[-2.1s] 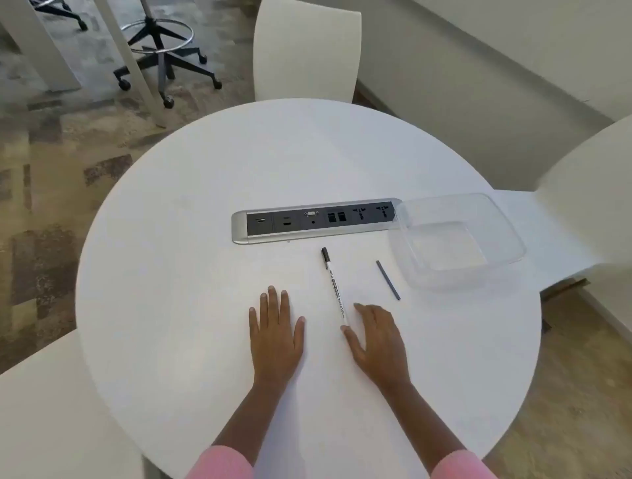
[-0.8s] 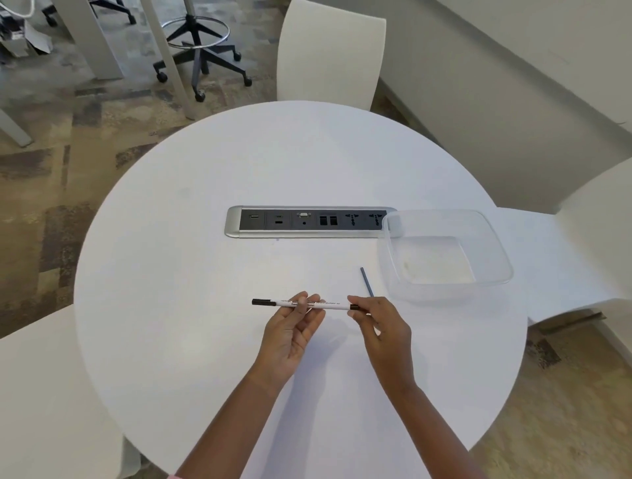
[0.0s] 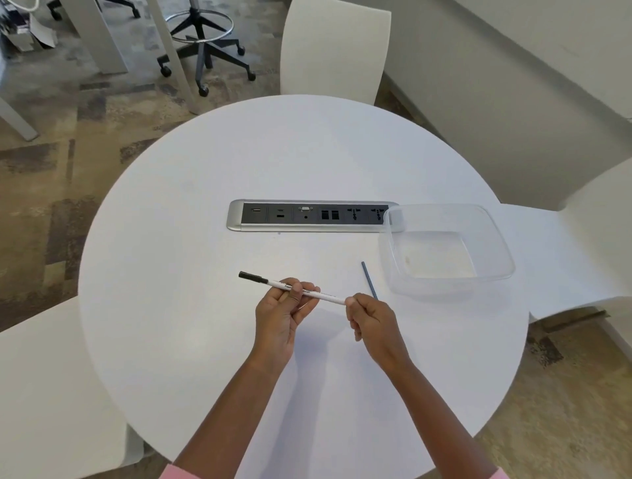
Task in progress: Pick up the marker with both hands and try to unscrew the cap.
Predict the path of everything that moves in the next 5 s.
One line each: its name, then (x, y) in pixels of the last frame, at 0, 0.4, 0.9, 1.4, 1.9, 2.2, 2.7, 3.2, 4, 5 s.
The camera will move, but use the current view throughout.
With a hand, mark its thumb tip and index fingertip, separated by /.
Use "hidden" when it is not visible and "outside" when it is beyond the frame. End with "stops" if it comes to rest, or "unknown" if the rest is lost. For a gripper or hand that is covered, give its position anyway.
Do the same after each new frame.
white marker with black cap: (293, 288) (289, 292) (285, 292) (286, 292) (282, 295) (282, 295) (287, 298) (283, 291) (290, 300) (288, 302)
short black end plug: (352, 300) (349, 300) (346, 301) (344, 303) (343, 306) (343, 308) (342, 311) hidden hidden hidden
left hand: (300, 282)/(303, 282) (297, 286)/(298, 285) (293, 286)/(294, 287) (292, 285)/(294, 285) (291, 288)/(291, 291) (289, 289)/(292, 288) (305, 293)/(311, 293) (304, 291)/(309, 293) (297, 289)/(304, 291) (297, 293)/(304, 297)
right hand: (349, 299)/(352, 322) (353, 298)/(347, 296) (347, 308)/(338, 320) (338, 304)/(336, 301) (338, 308)/(336, 325) (337, 306)/(333, 325) (342, 308)/(343, 309) (334, 311)/(333, 331) (351, 308)/(341, 321) (347, 313)/(340, 328)

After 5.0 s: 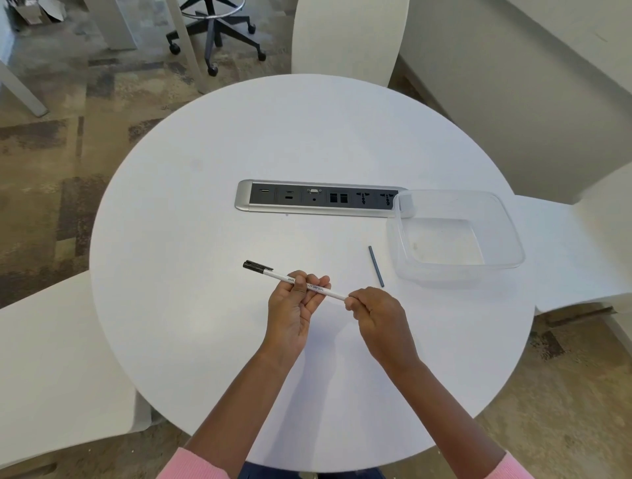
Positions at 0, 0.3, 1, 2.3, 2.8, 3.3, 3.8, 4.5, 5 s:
white marker with black cap: (295, 281) (293, 282) (298, 281) (297, 259) (296, 262) (291, 259) (291, 261) (289, 265) (290, 267)
left hand: (304, 272)/(311, 276) (300, 273)/(307, 275) (306, 274)/(312, 277) (307, 252)/(313, 254) (302, 254)/(309, 256) (298, 252)/(305, 253) (296, 251)/(303, 253) (295, 256)/(303, 258) (296, 259)/(304, 261)
right hand: (353, 294)/(345, 309) (344, 297)/(339, 303) (353, 298)/(348, 316) (350, 269)/(343, 289) (347, 278)/(349, 291) (346, 270)/(339, 293) (352, 277)/(349, 279) (348, 267)/(340, 296) (345, 281)/(345, 302)

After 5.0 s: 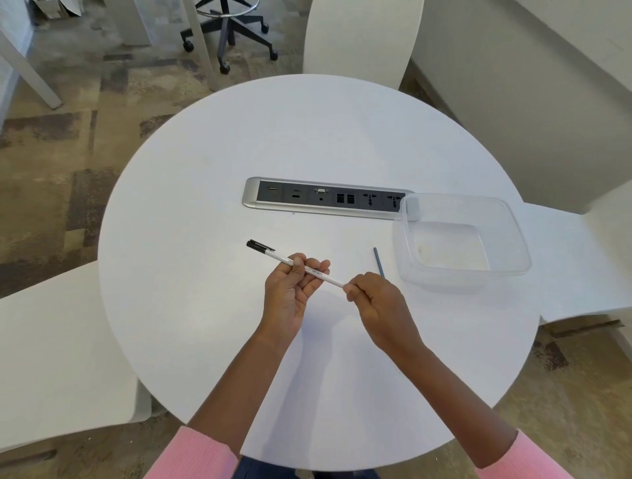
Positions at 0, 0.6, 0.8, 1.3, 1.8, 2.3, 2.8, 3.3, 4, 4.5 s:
white marker with black cap: (295, 265) (294, 262) (286, 272) (286, 257) (291, 244) (291, 239) (292, 244) (290, 244) (288, 248) (273, 247)
left hand: (301, 256)/(309, 259) (314, 260)/(324, 256) (321, 270)/(329, 267) (319, 258)/(324, 255) (323, 247)/(327, 245) (324, 240)/(327, 239) (326, 245)/(330, 245) (324, 246)/(327, 245) (320, 248)/(324, 248) (300, 248)/(299, 246)
right hand: (349, 280)/(348, 301) (346, 277)/(343, 302) (343, 276)/(339, 276) (348, 268)/(341, 278) (347, 264)/(345, 258) (351, 251)/(350, 253) (348, 257)/(345, 258) (353, 259)/(347, 255) (343, 258)/(346, 267) (358, 269)/(366, 278)

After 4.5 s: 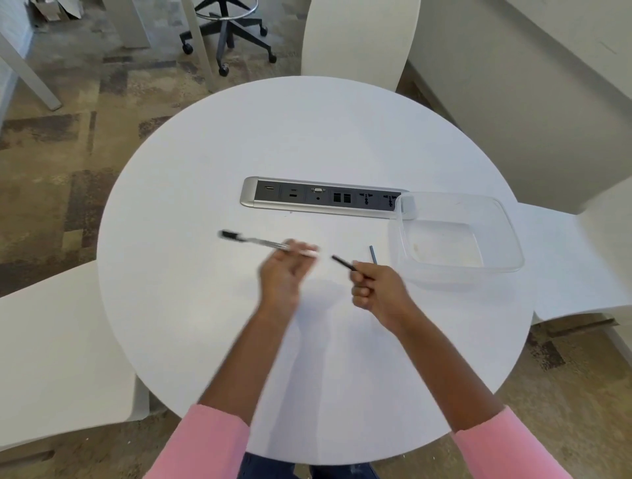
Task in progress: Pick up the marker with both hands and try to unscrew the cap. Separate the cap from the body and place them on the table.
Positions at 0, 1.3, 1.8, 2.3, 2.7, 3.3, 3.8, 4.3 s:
white marker with black cap: (270, 244) (273, 247) (314, 265) (341, 274) (340, 261) (339, 274) (345, 276) (365, 275)
short black end plug: (347, 265) (357, 278) hidden hidden hidden hidden hidden (351, 275)
left hand: (297, 245)/(295, 243) (299, 251)/(301, 249) (328, 272)/(340, 274) (315, 282)/(329, 290) (303, 279)/(320, 285) (304, 279)/(321, 287) (305, 280)/(323, 287) (294, 274)/(311, 277)
right hand: (354, 265)/(362, 274) (359, 284)/(361, 275) (334, 259)/(319, 274) (340, 264)/(334, 272) (331, 262)/(327, 263) (331, 274)/(328, 275) (339, 275)/(335, 275) (364, 269)/(355, 269)

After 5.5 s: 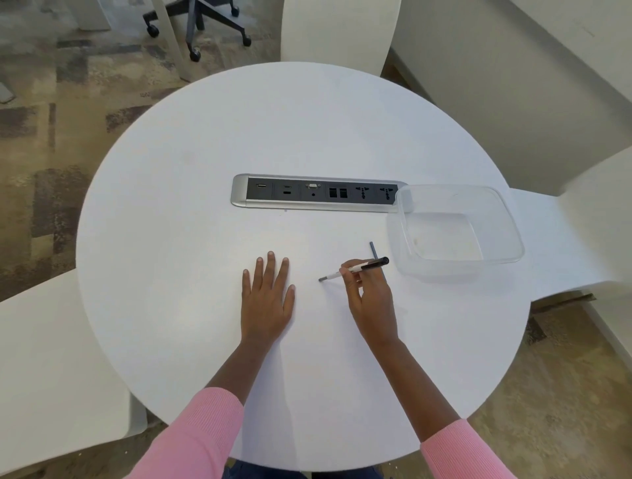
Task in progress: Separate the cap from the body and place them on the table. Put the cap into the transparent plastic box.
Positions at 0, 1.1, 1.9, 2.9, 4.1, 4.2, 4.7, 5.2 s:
white marker with black cap: (357, 269) (341, 279) (341, 273) stops
dark ink refill: (324, 278) (299, 222) (299, 222) (311, 236) (429, 237) (427, 240) (425, 244) (439, 248)
left hand: (287, 288)/(280, 266) (287, 287)/(280, 266) (281, 281)/(276, 260) (271, 267)/(265, 247) (310, 273)/(300, 265) (310, 281)/(301, 266) stops
right hand: (344, 268)/(342, 272) (338, 277)/(346, 273) (328, 251)/(329, 242) (313, 250)/(304, 241) (441, 232)/(431, 233) (443, 235)/(431, 236) (437, 239)/(428, 235) (405, 229)/(403, 231)

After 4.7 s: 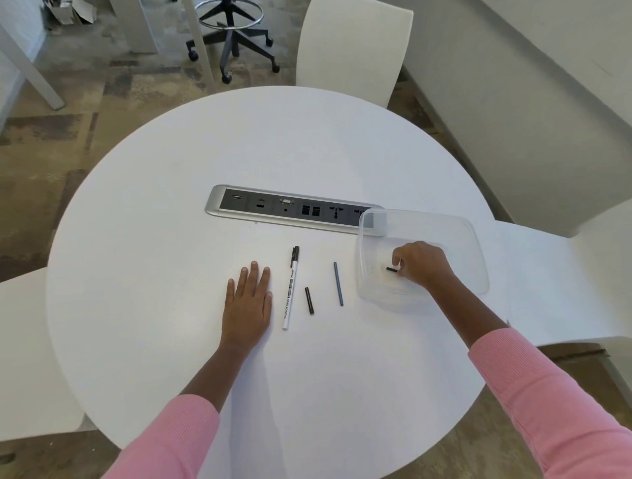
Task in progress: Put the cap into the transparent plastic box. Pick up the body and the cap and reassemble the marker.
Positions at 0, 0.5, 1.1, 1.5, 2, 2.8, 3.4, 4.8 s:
white marker with black cap: (291, 287) (291, 287) (289, 284) (276, 282) (262, 276) (253, 267) (257, 260) (246, 263)
blue ink refill: (338, 283) (338, 283) (338, 283) (338, 283) (338, 283) (328, 264) (329, 246) hidden
dark ink refill: (398, 271) (413, 276) stops
left hand: (265, 296)/(263, 280) (265, 296)/(264, 278) (263, 297)/(265, 280) (261, 283)/(269, 273) (267, 273)/(275, 281) (264, 266)/(265, 266) (268, 257)/(272, 258) (260, 258)/(264, 259)
right hand: (404, 265)/(397, 261) (355, 251)/(353, 252) (285, 302)/(289, 294) (281, 300)/(283, 291) (306, 285)/(297, 282) (317, 274)/(312, 267) (313, 245)/(308, 241) (312, 306)/(317, 304)

